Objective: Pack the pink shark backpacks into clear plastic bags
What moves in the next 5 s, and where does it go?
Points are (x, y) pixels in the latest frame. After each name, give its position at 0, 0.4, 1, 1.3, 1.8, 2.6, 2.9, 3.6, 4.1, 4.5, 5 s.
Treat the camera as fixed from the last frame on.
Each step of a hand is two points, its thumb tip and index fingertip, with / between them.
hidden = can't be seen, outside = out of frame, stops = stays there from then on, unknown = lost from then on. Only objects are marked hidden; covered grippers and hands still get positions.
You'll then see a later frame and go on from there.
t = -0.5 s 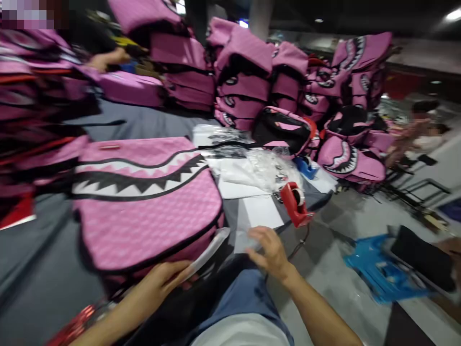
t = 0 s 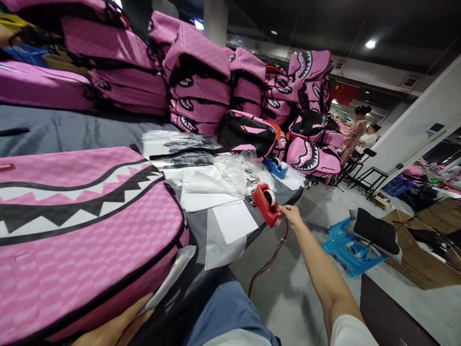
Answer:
pink shark backpack: (73, 240) (78, 239) (84, 237) (83, 233) (86, 234) (101, 240) (114, 222) outside outside stops
small translucent white wrapping sheet: (220, 245) (220, 245) (220, 245) (220, 245) (220, 245) (220, 245) (220, 245) (220, 245) (218, 243) (228, 303) (205, 302)
right hand: (278, 202)/(280, 211) (276, 216)/(276, 229) (157, 304)/(165, 308) (146, 306)/(154, 303) (147, 313)/(152, 313) (185, 252)/(185, 252) (181, 200)/(184, 197) outside (230, 251)/(228, 253) (221, 291)/(229, 290) (172, 312)/(178, 311)

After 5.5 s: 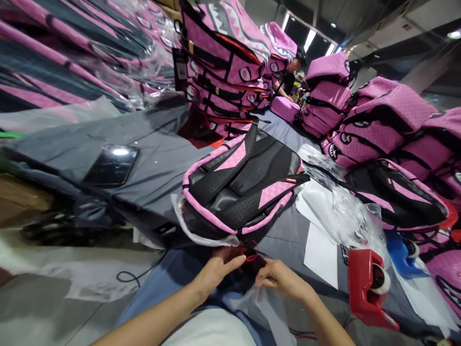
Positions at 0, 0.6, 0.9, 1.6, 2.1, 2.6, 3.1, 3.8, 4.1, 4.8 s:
small translucent white wrapping sheet: (263, 309) (300, 283) (267, 275) (239, 252) (243, 253) (243, 253) (266, 258) (270, 258) (275, 261) (232, 248)
red hang tags: (249, 256) (237, 283) (235, 290) (235, 276) (227, 277) (231, 275) (209, 276) (222, 268) (226, 265) (219, 263)
left hand: (246, 257)/(245, 249) (242, 250)/(243, 257) (244, 276)/(241, 285) (235, 258)/(235, 244) (233, 247)/(237, 250) (237, 237)/(234, 240) (232, 246)/(235, 244) (238, 240)/(235, 239) (237, 242)/(232, 239) (227, 249)/(229, 246)
right hand: (254, 283)/(255, 291) (293, 255)/(296, 268) (252, 240)/(260, 252) (242, 243)/(247, 249) (247, 241)/(248, 248) (249, 233)/(247, 236) (237, 248)/(234, 242) (241, 252)/(236, 247) (242, 237)/(238, 242) (243, 243)/(239, 248)

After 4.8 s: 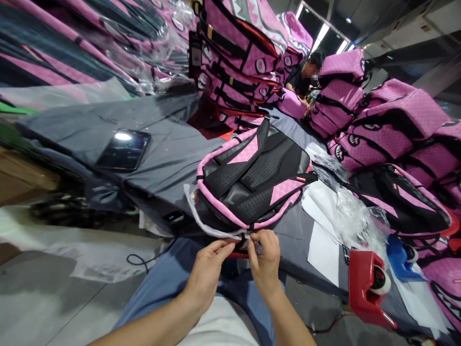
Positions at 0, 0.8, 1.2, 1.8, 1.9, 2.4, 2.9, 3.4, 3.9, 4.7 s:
pink shark backpack: (254, 180) (254, 180) (254, 180) (254, 180) (254, 180) (254, 180) (254, 180) (254, 180) (254, 180) (264, 180)
small translucent white wrapping sheet: (243, 240) (263, 251) (262, 250) (260, 250) (267, 251) (251, 245) (256, 249) (249, 246) (253, 244) (232, 237)
red hang tags: (239, 254) (250, 261) (250, 261) (250, 261) (256, 257) (251, 260) (246, 263) (244, 267) (249, 263) hidden
left hand: (240, 241)/(240, 238) (255, 241)/(249, 235) unknown
right hand: (254, 236)/(250, 241) (328, 265)/(325, 265) (391, 306)/(380, 313) (334, 271)/(326, 284) (297, 258)/(292, 267) (252, 235)/(253, 237) (260, 236)/(255, 241) (245, 234)/(250, 235) (242, 272)/(250, 257) (241, 241)/(242, 237)

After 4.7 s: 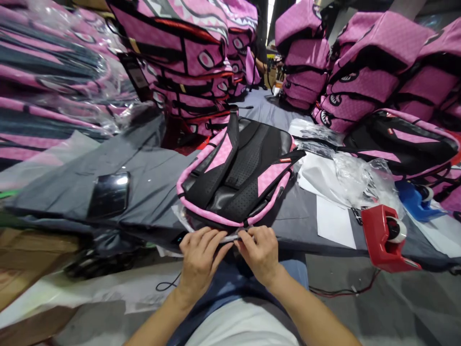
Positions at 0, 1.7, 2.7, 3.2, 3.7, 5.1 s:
pink shark backpack: (238, 176) (248, 185) (255, 186) (257, 177) (259, 173) (253, 182)
right hand: (239, 240)/(240, 236) (216, 144)/(213, 138) (257, 196)/(263, 199) (308, 135)/(307, 142) (315, 129)/(315, 132) (266, 139)/(274, 133)

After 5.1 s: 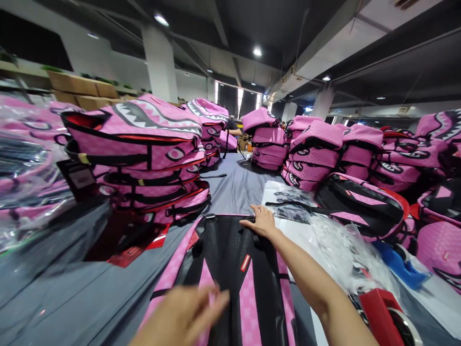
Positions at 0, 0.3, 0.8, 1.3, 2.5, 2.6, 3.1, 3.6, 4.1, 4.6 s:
pink shark backpack: (227, 279) (230, 276) (226, 309) (219, 330) (216, 287) (219, 289) (213, 299) (217, 295) (215, 310) (222, 291)
left hand: (217, 285)/(224, 263) (227, 229)/(228, 221) (221, 243)/(213, 226) (214, 258)/(219, 250) (235, 238)/(234, 224) (231, 232)/(229, 221) outside (224, 298)/(230, 272) (217, 327)/(227, 292) (235, 286)/(238, 256)
right hand: (240, 222)/(248, 211) (244, 226)/(245, 220) (247, 256)/(243, 245) (242, 263)/(239, 252) (250, 224)/(248, 217) (241, 235)/(240, 228) (216, 278)/(218, 260) outside outside (237, 258)/(235, 246)

